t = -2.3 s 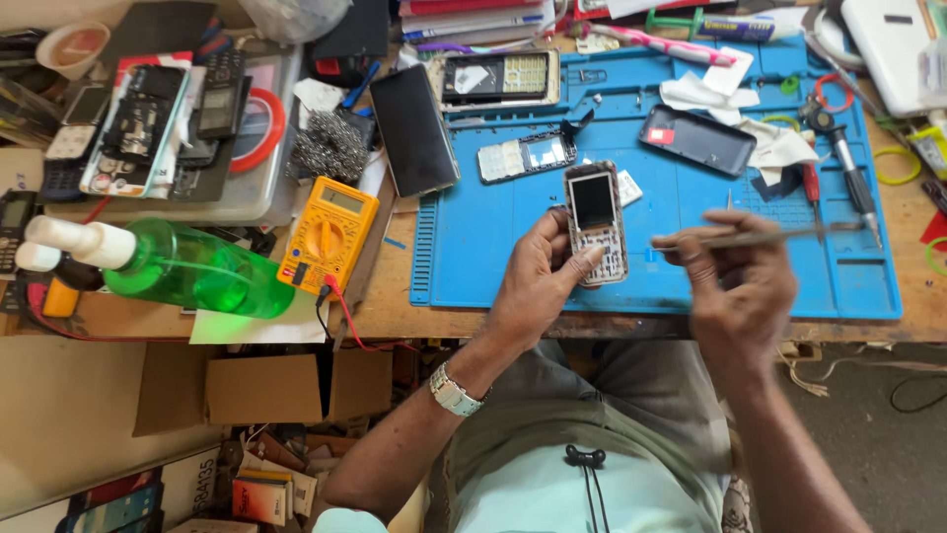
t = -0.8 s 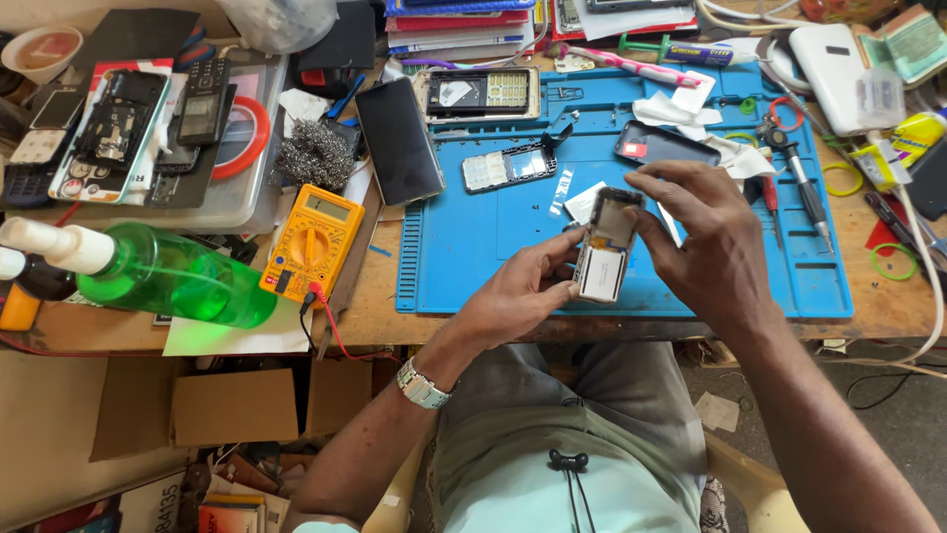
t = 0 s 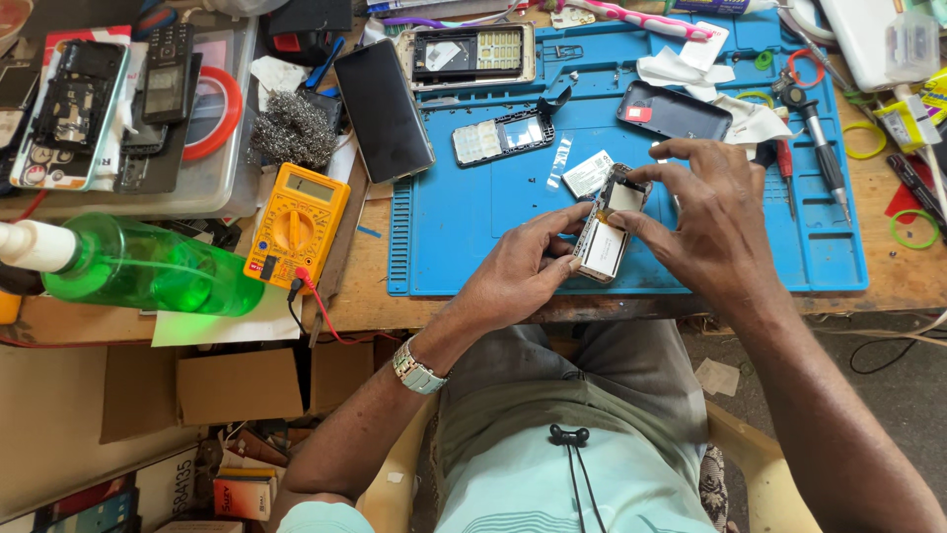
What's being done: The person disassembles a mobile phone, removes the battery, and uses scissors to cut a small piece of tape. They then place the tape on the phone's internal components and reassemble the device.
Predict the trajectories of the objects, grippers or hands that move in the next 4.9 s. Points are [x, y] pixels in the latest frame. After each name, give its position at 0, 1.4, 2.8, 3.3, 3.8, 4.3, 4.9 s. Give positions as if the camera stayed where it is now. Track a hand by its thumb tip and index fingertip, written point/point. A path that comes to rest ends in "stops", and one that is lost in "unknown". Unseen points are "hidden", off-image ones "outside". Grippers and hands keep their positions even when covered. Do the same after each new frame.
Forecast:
opened keypad phone body: [610, 225] [590, 251] [585, 251] stops
left hand: [575, 263]/[593, 204] [558, 280]/[558, 215] [572, 290]/[572, 228] [566, 286]/[568, 228] [566, 289]/[569, 230] [563, 286]/[571, 233] [572, 292]/[570, 231]
right hand: [618, 223]/[636, 178] [591, 210]/[589, 193] [616, 260]/[603, 241] [612, 262]/[603, 241] [617, 261]/[611, 246] [614, 256]/[608, 236] [691, 222]/[696, 170]

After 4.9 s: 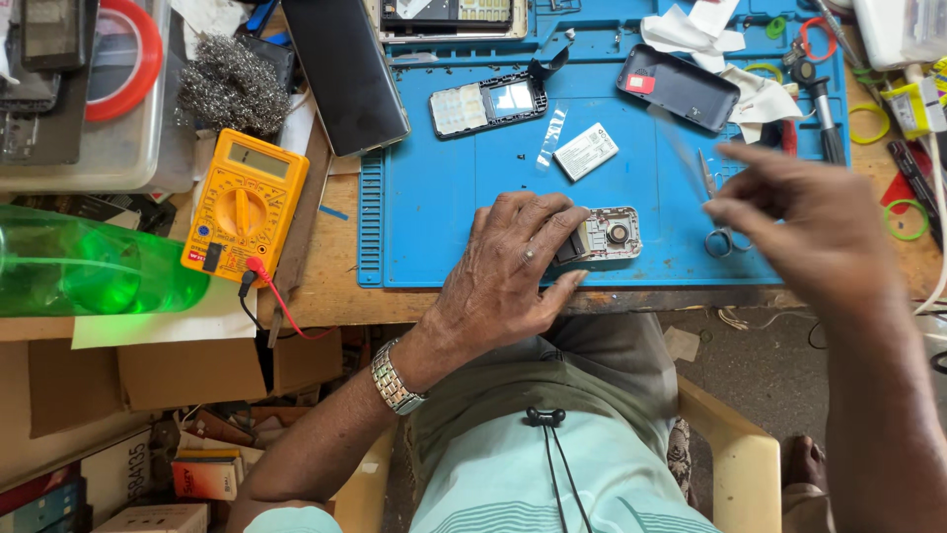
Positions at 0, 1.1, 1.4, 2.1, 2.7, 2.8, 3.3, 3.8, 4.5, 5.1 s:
long metal tweezers: [685, 157] [697, 237] [705, 234] [698, 229] [700, 224] [703, 225] [695, 227] [727, 220] [642, 228] [641, 216]
right hand: [716, 207]/[729, 146] [632, 232]/[633, 213] [637, 230]/[635, 213] [634, 228]/[635, 213] [636, 226]/[635, 213] [635, 226]/[636, 212] [632, 229]/[628, 214] [654, 225]/[658, 210] [622, 242]/[628, 224] [631, 230]/[635, 211]

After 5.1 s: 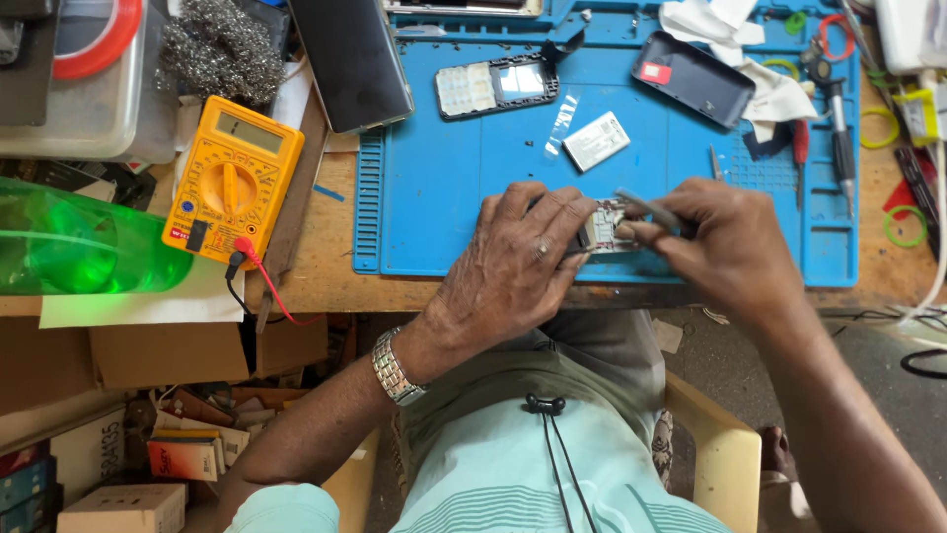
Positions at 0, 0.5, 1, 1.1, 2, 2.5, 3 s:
long metal tweezers: [651, 212] [831, 266] [745, 244] [736, 246] [733, 248] [747, 253] [767, 240]
left hand: [580, 265]/[590, 203] [571, 267]/[584, 204] [587, 294]/[606, 243] [588, 298]/[609, 244] [597, 305]/[611, 243] stops
right hand: [639, 225]/[644, 206] [851, 238]/[750, 248] [679, 243]/[701, 235] [673, 244]/[696, 236] [672, 243]/[695, 235] [682, 246]/[708, 236] [692, 237]/[724, 220]

